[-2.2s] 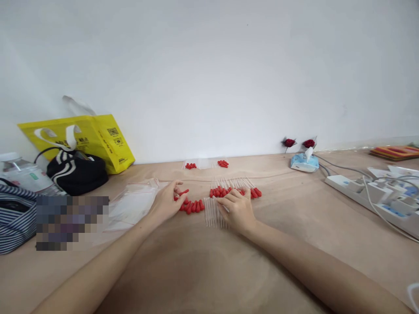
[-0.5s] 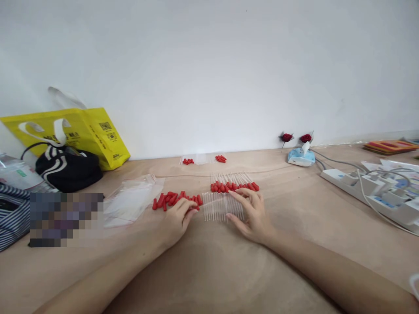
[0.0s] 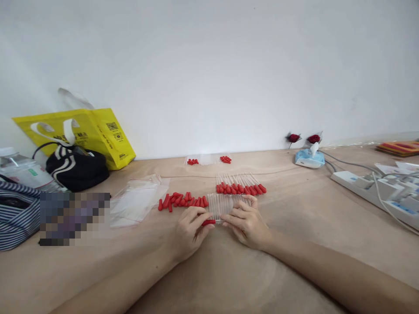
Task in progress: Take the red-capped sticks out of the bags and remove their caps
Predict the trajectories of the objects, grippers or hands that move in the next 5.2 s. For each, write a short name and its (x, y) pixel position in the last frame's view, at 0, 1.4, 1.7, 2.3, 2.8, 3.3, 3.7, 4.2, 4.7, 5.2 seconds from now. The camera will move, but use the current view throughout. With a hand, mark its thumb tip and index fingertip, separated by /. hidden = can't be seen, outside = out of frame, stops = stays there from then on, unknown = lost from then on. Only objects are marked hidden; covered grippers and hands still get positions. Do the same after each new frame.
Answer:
red rubber cap: (218, 189) (218, 189) (218, 189) (217, 189) (206, 224) (210, 230) (196, 218) (188, 198) hidden hidden
clear glass tube: hidden hidden hidden hidden (220, 219) (218, 229) (228, 204) (223, 200) hidden hidden
red rubber cap: hidden hidden hidden (218, 191) (218, 191) (218, 191) (218, 191) (218, 191) (218, 191) (218, 201)
left hand: (211, 224)/(214, 220) (201, 187)/(199, 189) (217, 183)/(213, 184) (218, 179)/(215, 177) (204, 223)/(204, 224) (206, 228)/(210, 230) (191, 218)/(197, 216) (192, 196)/(190, 197) (216, 188)/(211, 192) (218, 188)/(216, 189)
right hand: (226, 222)/(219, 218) (208, 220)/(213, 208) (227, 216)/(228, 212) (243, 206)/(246, 214) (222, 222)/(218, 207) (224, 228)/(219, 228) (241, 210)/(232, 206) (227, 202)/(225, 206) (213, 222)/(220, 211) (214, 242)/(217, 203)

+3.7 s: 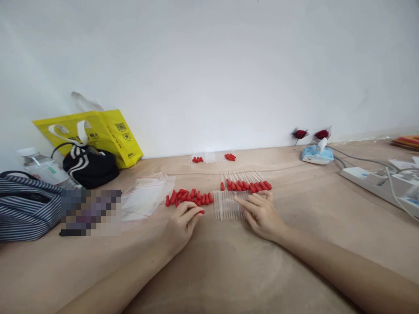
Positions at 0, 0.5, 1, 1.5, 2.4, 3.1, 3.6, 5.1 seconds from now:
red rubber cap: (202, 212) (193, 193) hidden hidden hidden hidden hidden hidden
red rubber cap: (222, 187) (222, 187) (222, 187) (222, 196) (222, 216) (222, 220) (207, 214) hidden
clear glass tube: (222, 178) (222, 178) (222, 178) (225, 178) (232, 216) (231, 222) (229, 212) hidden
red rubber cap: hidden hidden hidden hidden (230, 186) (230, 186) (230, 186) (221, 185)
left hand: (197, 213)/(202, 211) (198, 193)/(195, 193) (220, 185)/(216, 189) (223, 184)/(221, 186) (222, 220)/(222, 221) (220, 220)/(219, 227) (207, 214)/(211, 213) (224, 176)/(222, 181)
right hand: (246, 206)/(237, 202) (232, 198)/(230, 202) (218, 217)/(225, 206) (219, 236)/(222, 198) (234, 216)/(230, 212) (235, 220)/(235, 221) (238, 212)/(233, 211) (247, 205)/(248, 205)

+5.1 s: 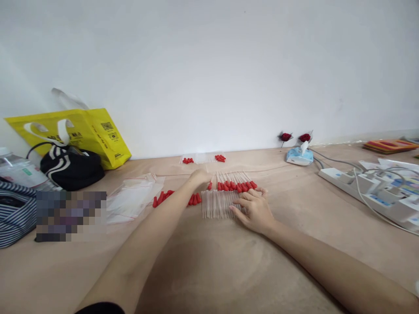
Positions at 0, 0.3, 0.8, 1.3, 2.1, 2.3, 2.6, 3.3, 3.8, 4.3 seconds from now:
red rubber cap: (210, 186) (198, 186) (205, 218) (205, 222) (182, 197) (188, 189) hidden hidden hidden hidden
clear glass tube: (212, 178) (206, 178) (214, 218) (214, 221) (227, 198) (225, 194) (222, 195) hidden hidden hidden
red rubber cap: hidden hidden (185, 168) (185, 168) (185, 168) (185, 168) (185, 168) (188, 166) (189, 185) (204, 218)
clear glass tube: hidden hidden (193, 173) (193, 173) (193, 173) (193, 173) (193, 173) (196, 165) (195, 179) (204, 216)
left hand: (213, 178)/(211, 182) (201, 196)/(199, 198) (205, 220)/(208, 217) (203, 221)/(201, 226) (184, 198)/(187, 194) (189, 193)/(190, 188) (189, 180)/(188, 180) (190, 170)/(188, 166) (190, 188)/(193, 187) (208, 220)/(210, 217)
right hand: (232, 205)/(234, 205) (230, 206)/(230, 191) (219, 218)/(213, 215) (220, 220)/(219, 220) (232, 201)/(229, 202) (231, 197)/(226, 196) (228, 200)/(223, 198) (223, 200)/(221, 199) (226, 205)/(224, 187) (222, 218)/(217, 216)

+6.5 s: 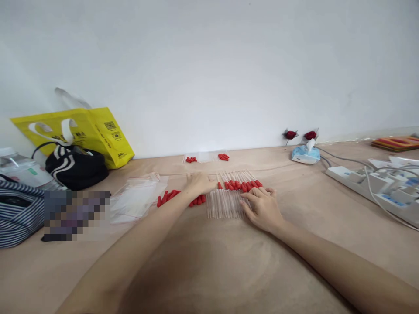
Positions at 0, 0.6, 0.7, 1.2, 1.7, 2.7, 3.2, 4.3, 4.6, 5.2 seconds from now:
red rubber cap: (220, 186) (208, 174) (206, 190) (208, 214) (209, 220) (188, 186) hidden hidden hidden hidden
clear glass tube: (218, 178) (215, 162) (217, 184) (217, 214) (218, 218) (239, 197) hidden hidden hidden hidden
red rubber cap: hidden (227, 186) (227, 186) (227, 186) (227, 186) (227, 186) (230, 184) (212, 220) (213, 222) (197, 205)
clear glass tube: hidden hidden hidden (223, 178) (223, 178) (223, 178) (226, 176) (222, 219) (222, 221) (233, 204)
left hand: (214, 183)/(210, 188) (209, 179)/(209, 181) (207, 193)/(207, 194) (210, 217)/(211, 214) (209, 220)/(209, 223) (199, 187)/(193, 187) (235, 186)/(226, 190) (212, 224)/(212, 219) (214, 222)/(216, 223) (192, 206)/(197, 203)
right hand: (242, 200)/(240, 198) (242, 197)/(243, 197) (240, 201)/(240, 191) (222, 214)/(217, 213) (225, 217)/(220, 217) (243, 198)/(238, 198) (231, 208)/(233, 197) (226, 219)/(220, 215) (228, 219)/(220, 218) (241, 205)/(238, 206)

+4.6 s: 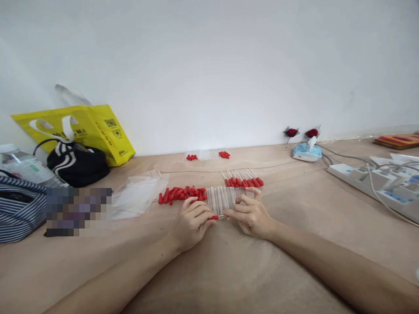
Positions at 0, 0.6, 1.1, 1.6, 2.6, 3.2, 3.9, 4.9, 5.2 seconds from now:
red rubber cap: (214, 218) (197, 202) (160, 196) hidden hidden hidden hidden hidden hidden
clear glass tube: (223, 217) (234, 200) (246, 192) hidden hidden hidden hidden hidden hidden
red rubber cap: (228, 183) (228, 183) (228, 183) (228, 183) hidden (211, 216) (213, 221) (179, 194) (166, 188)
clear glass tube: hidden (224, 175) (224, 175) (224, 175) hidden (222, 215) (222, 219) (234, 200) (244, 190)
left hand: (215, 218)/(216, 219) (193, 203)/(197, 200) (165, 191)/(161, 192) (173, 190)/(173, 191) unknown
right hand: (229, 216)/(221, 215) (242, 202)/(238, 202) (249, 193)/(245, 194) (236, 203)/(238, 198) (248, 191)/(246, 189) (230, 214)/(223, 213) (230, 218)/(229, 219) (243, 204)/(236, 203) (253, 193)/(248, 191)

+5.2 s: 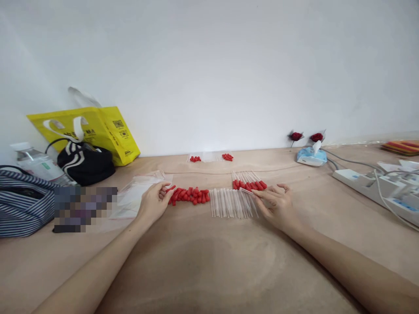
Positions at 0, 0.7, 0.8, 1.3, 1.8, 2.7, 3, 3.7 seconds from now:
red rubber cap: hidden hidden hidden (249, 188) (250, 186) (231, 214) (230, 219) (256, 195)
clear glass tube: hidden hidden hidden (245, 178) (245, 177) (223, 215) (222, 218) (212, 189)
left hand: (172, 190)/(171, 184) (192, 206)/(193, 204) (191, 207)/(194, 206) (194, 209)/(196, 211) (195, 210)/(198, 211) (218, 214)/(222, 214) (217, 216)/(218, 219) (208, 193)/(212, 199)
right hand: (257, 196)/(251, 194) (245, 206)/(245, 201) (244, 208)/(245, 201) (252, 191)/(247, 188) (255, 185)/(249, 184) (232, 216)/(229, 212) (234, 219)/(231, 218) (256, 195)/(254, 192)

